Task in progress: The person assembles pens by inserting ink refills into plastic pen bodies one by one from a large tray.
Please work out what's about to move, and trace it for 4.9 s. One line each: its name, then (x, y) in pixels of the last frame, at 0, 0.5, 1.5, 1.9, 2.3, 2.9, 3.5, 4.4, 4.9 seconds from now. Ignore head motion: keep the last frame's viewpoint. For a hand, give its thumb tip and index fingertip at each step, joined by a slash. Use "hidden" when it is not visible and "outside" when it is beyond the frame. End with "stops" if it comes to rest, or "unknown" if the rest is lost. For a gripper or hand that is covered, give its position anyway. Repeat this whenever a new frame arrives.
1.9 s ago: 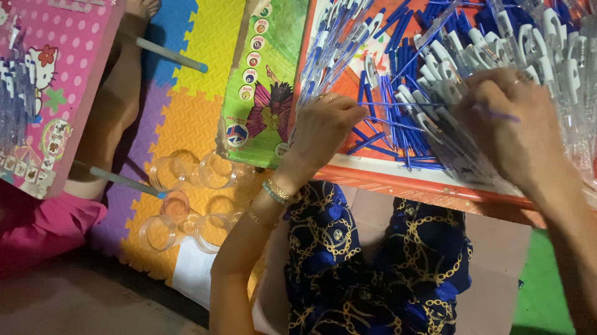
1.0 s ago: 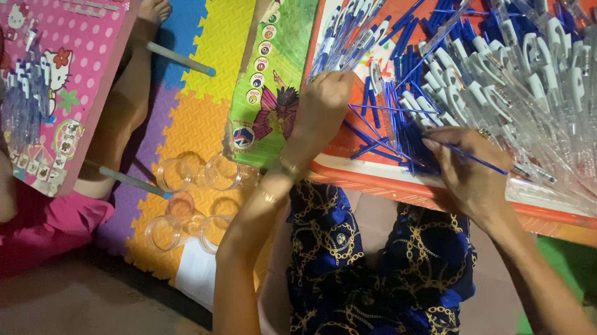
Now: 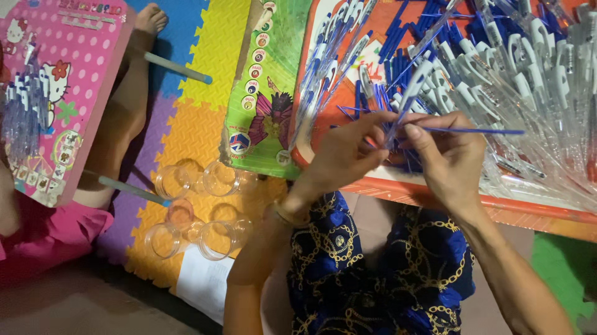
long blue ink refill: (465, 130) (443, 156) (487, 153) (489, 151) (494, 151) (491, 151) (486, 151) (482, 135) (467, 135)
clear pen with white clip: (403, 107) (401, 142) (409, 147) (412, 150) (415, 152) (415, 149) (418, 151) (416, 150) (436, 168)
left hand: (385, 153)/(392, 115) (403, 140)/(410, 126) (412, 153)/(423, 133) (416, 156)/(426, 131) (417, 157)/(422, 134) (422, 159)/(420, 127) (417, 104)/(422, 105) (417, 106)/(411, 111) (376, 81)/(375, 85)
right hand: (411, 127)/(420, 125) (398, 153)/(410, 148) (425, 143)/(432, 141) (425, 141)/(430, 143) (429, 139)/(437, 144) (430, 137)/(439, 140) (430, 139)/(437, 141) (424, 135)/(427, 141) (417, 157)/(435, 161)

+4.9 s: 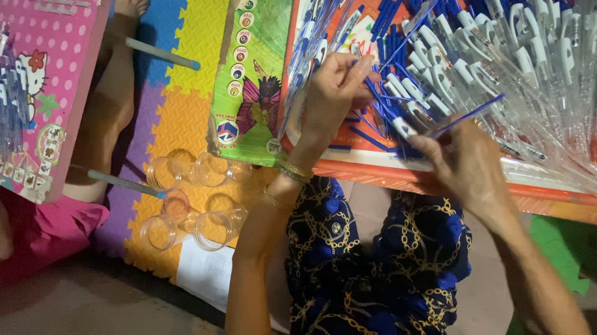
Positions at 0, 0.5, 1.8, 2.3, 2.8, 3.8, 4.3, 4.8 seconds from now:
long blue ink refill: (464, 116) (481, 118) (431, 119) (468, 76) hidden hidden hidden (446, 51)
clear pen with white clip: (431, 152) (451, 138) hidden hidden hidden hidden hidden hidden
clear pen with white clip: hidden hidden hidden (334, 47) (336, 45) (354, 52) (330, 51) (354, 80)
short blue pen plunger: (371, 86) (345, 78) hidden hidden hidden hidden hidden hidden
left hand: (367, 61)/(366, 65) (337, 53)/(343, 49) (361, 56)/(366, 80) (394, 93)/(399, 74) (328, 72)/(330, 57) (352, 78)/(353, 63) (332, 63)/(330, 51) (355, 86)/(366, 66)
right hand: (412, 142)/(431, 145) (441, 136)/(467, 136) (408, 124)/(416, 117) (436, 107)/(464, 122) (363, 127)/(373, 116) (388, 92)/(390, 86) (391, 91)/(391, 84) (447, 40)/(445, 40)

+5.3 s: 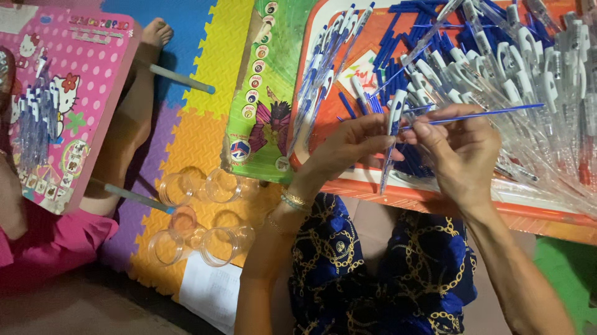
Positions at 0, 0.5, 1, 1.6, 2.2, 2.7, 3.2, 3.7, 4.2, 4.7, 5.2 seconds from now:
long blue ink refill: (474, 115) (477, 129) (477, 133) (476, 133) (477, 146) (477, 143) (479, 154) (476, 152) (457, 149) (480, 147) (470, 147)
clear pen with white clip: (391, 140) (398, 139) (399, 147) (404, 149) (404, 149) (405, 153) (407, 154) (411, 156) (396, 169) (422, 158) (415, 160)
left hand: (394, 141)/(407, 126) (398, 146)/(410, 127) (400, 149)/(407, 120) (406, 149)/(406, 124) (407, 149)/(412, 126) (411, 155)/(408, 126) (415, 155)/(414, 126) (415, 160)/(413, 132) (395, 165)/(399, 141) (402, 141)/(404, 132) (391, 107)/(396, 113)
right hand: (418, 126)/(433, 117) (412, 131)/(430, 127) (415, 131)/(429, 129) (418, 131)/(430, 131) (417, 136)/(431, 137) (419, 134)/(431, 137) (424, 138)/(435, 142) (420, 138)/(432, 143) (407, 145)/(409, 150) (420, 150)/(425, 152) (416, 148)/(421, 152)

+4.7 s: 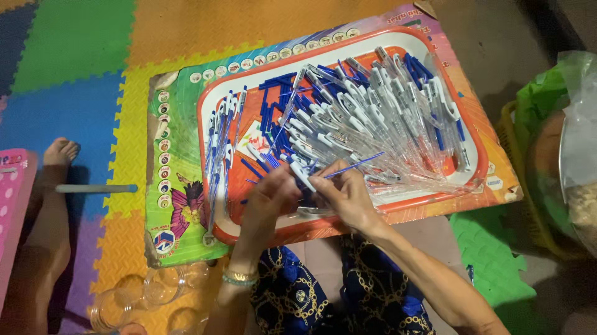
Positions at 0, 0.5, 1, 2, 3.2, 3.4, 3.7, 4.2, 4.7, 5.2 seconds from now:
long blue ink refill: (353, 166) (347, 168) (357, 149) (327, 158) (357, 145) (363, 146) (371, 142) (370, 136) (339, 160) (351, 169)
clear pen with white clip: (315, 189) (312, 192) (337, 174) hidden hidden hidden hidden hidden hidden hidden
clear pen with white clip: hidden hidden hidden hidden hidden hidden (237, 112) (252, 116) (308, 158) (291, 170)
thin blue ink refill: hidden hidden hidden (303, 165) (283, 165) (290, 176) hidden hidden hidden hidden
left hand: (295, 181)/(296, 173) (278, 156)/(286, 158) (251, 141)/(249, 137) (294, 169)/(297, 165) (256, 170)/(261, 172) (248, 157)/(255, 165) (234, 126)/(240, 126) (258, 161)/(259, 134) (297, 181)/(299, 166) (283, 162)/(302, 161)
right hand: (312, 183)/(318, 182) (308, 182)/(315, 183) (324, 172)/(335, 165) (319, 165)/(319, 163) (332, 145)/(333, 141) (332, 134)/(335, 138) (334, 148)/(339, 145) (328, 150)/(334, 146) (302, 176)/(308, 170) (311, 179)/(315, 176)

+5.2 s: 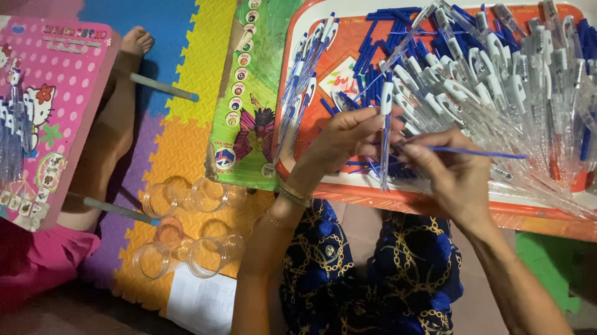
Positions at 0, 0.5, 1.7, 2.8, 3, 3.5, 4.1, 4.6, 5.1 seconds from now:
long blue ink refill: (466, 152) (469, 139) (469, 141) (461, 148) (461, 147) (458, 141) (433, 124) (462, 115) (491, 107)
clear pen with white clip: (385, 132) (390, 141) (400, 154) (400, 164) (398, 167) (395, 160) (423, 158) hidden hidden
thin blue ink refill: hidden hidden hidden hidden hidden hidden hidden (388, 127) (381, 116)
left hand: (382, 120)/(399, 126) (387, 137)/(406, 121) (402, 154)/(404, 133) (393, 114)/(399, 114) (395, 120)/(402, 118) (390, 118)/(389, 122) (352, 100)/(354, 92) (384, 130)/(383, 115) (357, 117)/(359, 119)
right hand: (409, 149)/(414, 147) (412, 135)/(418, 134) (409, 143)/(418, 145) (403, 151)/(414, 151) (404, 152)/(414, 155) (403, 146)/(409, 152) (408, 142)/(425, 137) (402, 127)/(414, 124) (465, 121)/(477, 115)

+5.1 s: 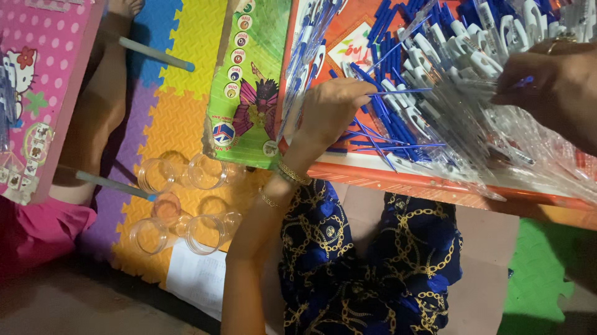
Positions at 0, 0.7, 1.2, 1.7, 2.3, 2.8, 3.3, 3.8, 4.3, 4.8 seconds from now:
long blue ink refill: (519, 85) hidden hidden (519, 48) (488, 45) (583, 25) (591, 81) (540, 106) (517, 101) (480, 92)
clear pen with white clip: hidden hidden hidden hidden hidden hidden hidden hidden (329, 65) (387, 113)
clear pen barrel with white clip: hidden hidden hidden (462, 80) (470, 91) (497, 92) hidden hidden hidden hidden
left hand: (370, 92)/(372, 94) (378, 110)/(379, 82) (429, 174)/(427, 162) (446, 169)/(446, 146) (424, 100)/(436, 91) (429, 66)/(452, 64) (333, 41)/outside (310, 68)/(311, 68) (327, 62)/(335, 53) (390, 107)/(409, 80)
right hand: (487, 100)/(501, 94) (437, 88)/(432, 83) (431, 87)/(432, 81) (460, 89)/(465, 75) (448, 88)/(467, 84) (569, 14)/(540, 30) (556, 63)/(543, 64) (485, 86)/(479, 89) (467, 92)/(457, 100) (419, 95)/(439, 89)

